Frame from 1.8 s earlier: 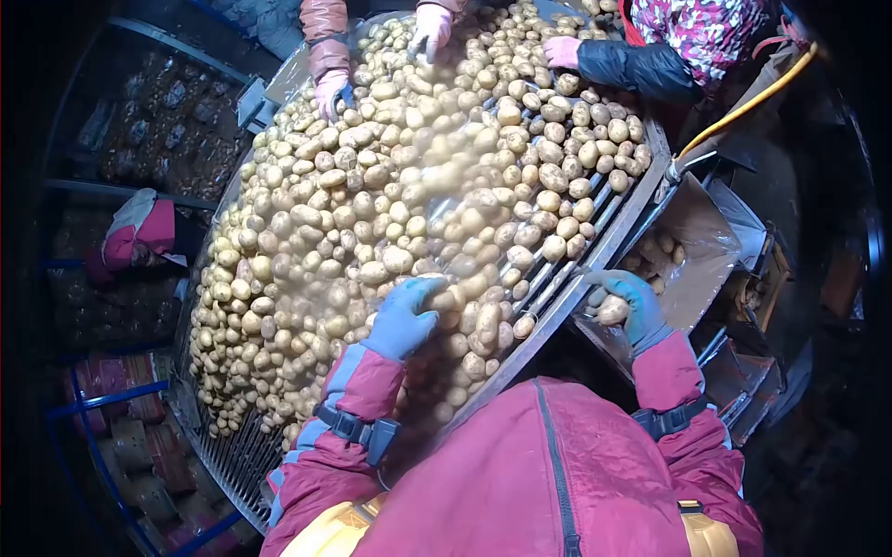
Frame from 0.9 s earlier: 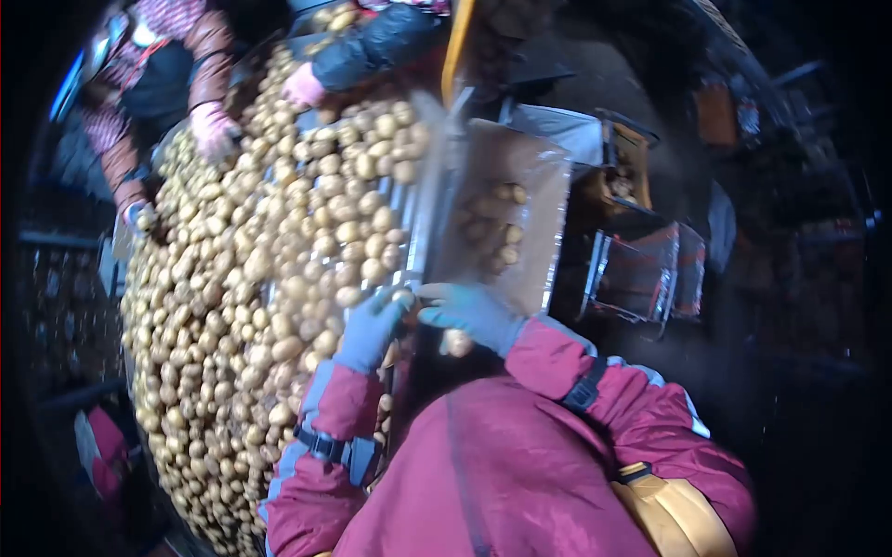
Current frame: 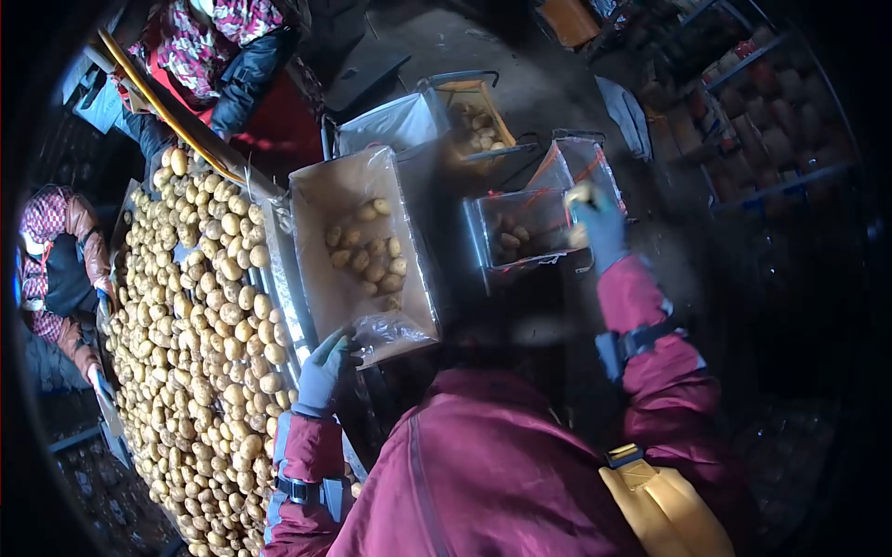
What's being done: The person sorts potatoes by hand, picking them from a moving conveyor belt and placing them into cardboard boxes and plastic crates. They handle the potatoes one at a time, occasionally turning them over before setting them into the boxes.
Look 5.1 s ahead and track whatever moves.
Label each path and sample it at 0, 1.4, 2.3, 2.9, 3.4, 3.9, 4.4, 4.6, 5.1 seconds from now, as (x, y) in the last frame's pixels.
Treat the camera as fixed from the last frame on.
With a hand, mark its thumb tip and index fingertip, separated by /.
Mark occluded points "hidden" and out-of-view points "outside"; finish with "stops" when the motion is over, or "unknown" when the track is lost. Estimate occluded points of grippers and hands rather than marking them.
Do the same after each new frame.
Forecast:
small speckled potato: (577, 235) (299, 483) (304, 480) (315, 474) (310, 478) (303, 511) (326, 459) (343, 406) (489, 268)
large brownish potato: hidden hidden hidden hidden (259, 515) (271, 508) (287, 451) (308, 392) (472, 235)
left hand: (343, 340)/(349, 329) (290, 522)/(279, 517) (250, 507)/(242, 505) (264, 505)/(259, 498) (250, 518)/(249, 506) (278, 516)/(264, 498) (272, 476)/(268, 459) (292, 450)/(275, 432) (340, 422)/(311, 402)
right hand: (570, 205)/(574, 190) (280, 486)/(285, 487) (286, 480)/(290, 484) (296, 474)/(298, 479) (304, 485)/(294, 484) (269, 513)/(275, 508) (286, 456)/(290, 452) (304, 395)/(309, 396) (466, 243)/(467, 228)

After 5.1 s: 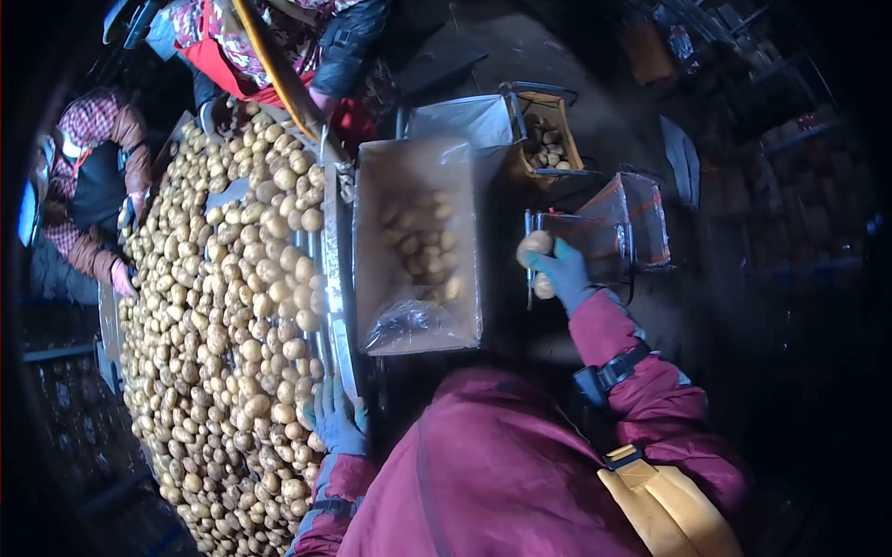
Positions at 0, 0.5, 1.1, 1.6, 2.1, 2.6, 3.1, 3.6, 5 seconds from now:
small speckled potato: (544, 285) (527, 271) (354, 396) (301, 446) (296, 442) (302, 438) (293, 439) (314, 442) hidden
left hand: (360, 402)/(335, 377) (361, 401)/(335, 377) (291, 436)/(267, 427) (252, 439)/(230, 438) (231, 453)/(219, 450) (197, 400)/(189, 395) (212, 426)/(210, 412) (264, 435)/(245, 425) (273, 511)/(261, 511)
right hand: (529, 256)/(531, 241) (525, 234)/(498, 245) (321, 374)/(330, 400) (281, 434)/(291, 438) (275, 432)/(286, 443) (281, 430)/(286, 439) (264, 434)/(269, 438) (279, 433)/(285, 441) (333, 283)/(332, 277)

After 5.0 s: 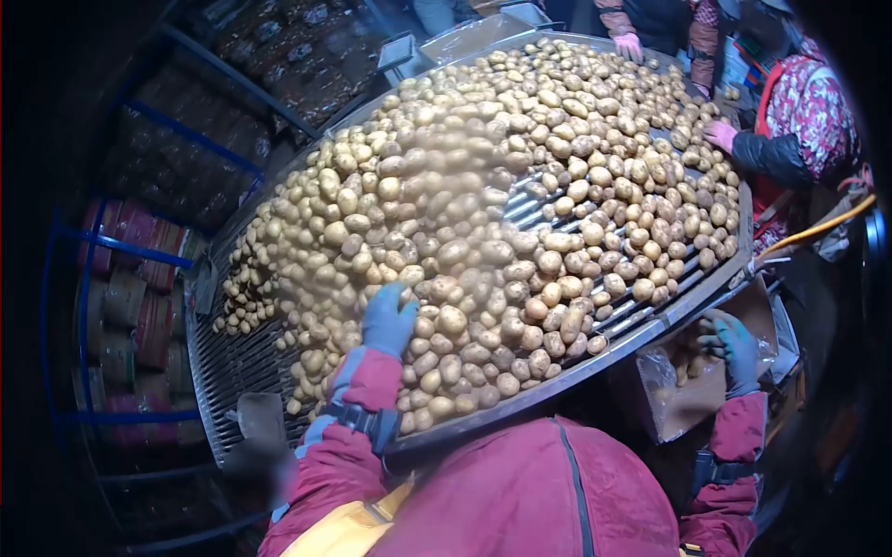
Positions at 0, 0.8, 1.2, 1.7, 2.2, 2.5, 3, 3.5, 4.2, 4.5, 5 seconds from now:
oval tan potato: hidden (496, 319) (487, 323) (479, 319) (554, 382) (597, 419) (658, 469) (671, 486) (714, 480) (729, 477) (750, 472)
large round yellow potato: hidden hidden hidden (386, 275) (471, 289) (518, 307) (666, 426) (698, 453) (713, 444) (702, 436) (782, 446)
left hand: (415, 303)/(404, 287) (378, 234)/(372, 228) (392, 257)/(382, 245) (376, 245)/(405, 245) (427, 253)/(482, 257) (509, 320)/(521, 281) (667, 413)/(668, 404) (714, 448)/(711, 442) (707, 449)/(695, 444) (692, 449)/(688, 436) (670, 478)/(677, 470)
right hand: (717, 322)/(710, 315) (485, 288)/(474, 309) (473, 308)/(459, 304) (454, 288)/(447, 295) (468, 293)/(469, 283) (515, 324)/(524, 288) (656, 438)/(652, 415) (685, 457)/(682, 439) (699, 461)/(706, 435) (695, 445)/(700, 428) (780, 460)/(769, 442)

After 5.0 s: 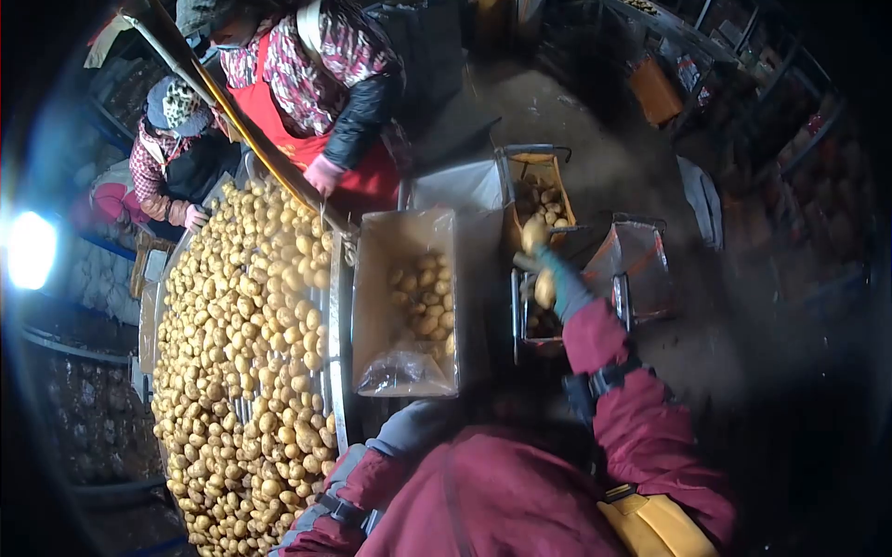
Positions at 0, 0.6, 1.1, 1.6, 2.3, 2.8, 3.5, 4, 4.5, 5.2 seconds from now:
oval tan potato: (545, 287) (419, 366) (375, 394) hidden hidden hidden hidden hidden hidden hidden
smooth yellow potato: hidden hidden hidden hidden hidden hidden hidden hidden (229, 397) (398, 390)
left hand: (448, 426)/(453, 409) (418, 392)/(399, 365) (374, 408)/(372, 389) (310, 489)/(308, 479) outside (218, 496)/(219, 502) (261, 489)/(239, 473) (289, 526)/(266, 529) stops
right hand: (543, 243)/(525, 250) (422, 321)/(400, 340) (378, 389)/(364, 380) (361, 322)/(355, 314) (307, 398)/(323, 408) (309, 397)/(326, 407) (264, 409)/(277, 413) (240, 420)/(236, 419) (216, 385)/(227, 400) (397, 384)/(392, 376)

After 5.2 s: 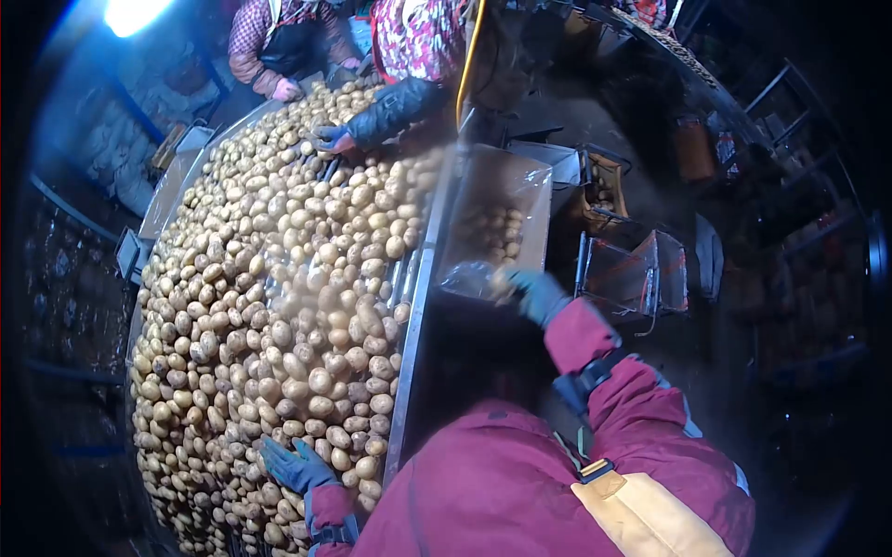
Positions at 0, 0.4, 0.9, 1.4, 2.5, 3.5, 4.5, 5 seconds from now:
round blemished potato: hidden hidden hidden hidden hidden hidden (343, 244) (346, 268)
left hand: (293, 440)/(263, 435) (295, 442)/(265, 438) (211, 416)/(194, 422) (184, 367)/(179, 391) (226, 256)/(226, 254) (272, 387)/(253, 375) (241, 266)/(229, 264) (247, 279)/(238, 280)
right hand: (507, 274)/(497, 270) (495, 267)/(482, 268) (456, 205)/(458, 193) (436, 202)/(453, 186) (423, 209)/(443, 185) (266, 235)/(260, 220) (330, 221)/(324, 244) (325, 258)/(318, 270)

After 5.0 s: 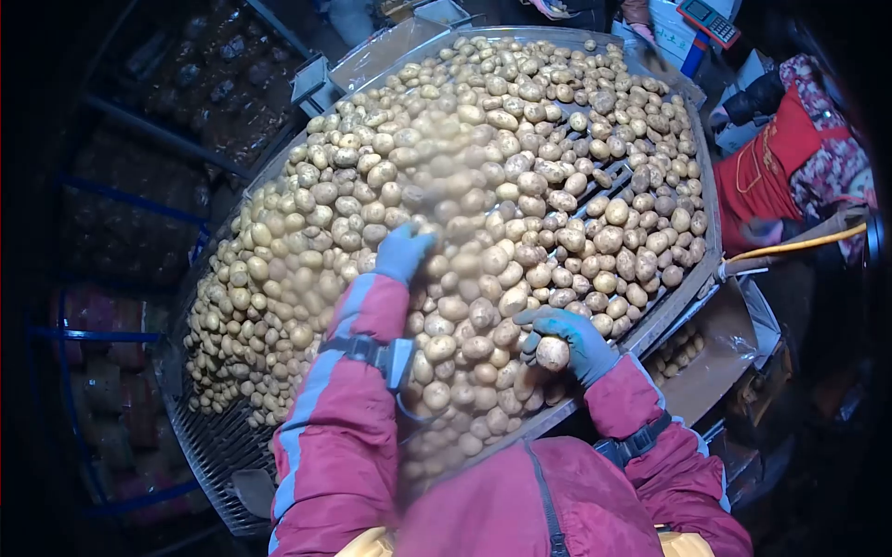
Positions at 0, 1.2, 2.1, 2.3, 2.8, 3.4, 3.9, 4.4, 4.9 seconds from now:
round blemished potato: (552, 352) (585, 464) hidden hidden hidden hidden hidden hidden hidden
large pale potato: (425, 231) (590, 436) hidden hidden hidden hidden hidden hidden hidden
light tan potato: hidden hidden hidden hidden hidden (433, 289) (427, 256) hidden hidden
left hand: (432, 236)/(419, 221) (482, 441)/(496, 422) (431, 339)/(425, 313) (439, 363)/(437, 339) (365, 281)/(359, 256) (422, 286)/(417, 264) (416, 265)/(419, 257) (385, 251)/(376, 238) (395, 245)/(377, 242)
right hand: (540, 324)/(521, 321) (609, 431)/(580, 426) (606, 333)/(597, 327) (497, 276)/(495, 264) (469, 281)/(462, 267) (483, 292)/(464, 312) (502, 280)/(479, 298) (510, 281)/(489, 297) (510, 285)/(489, 300)

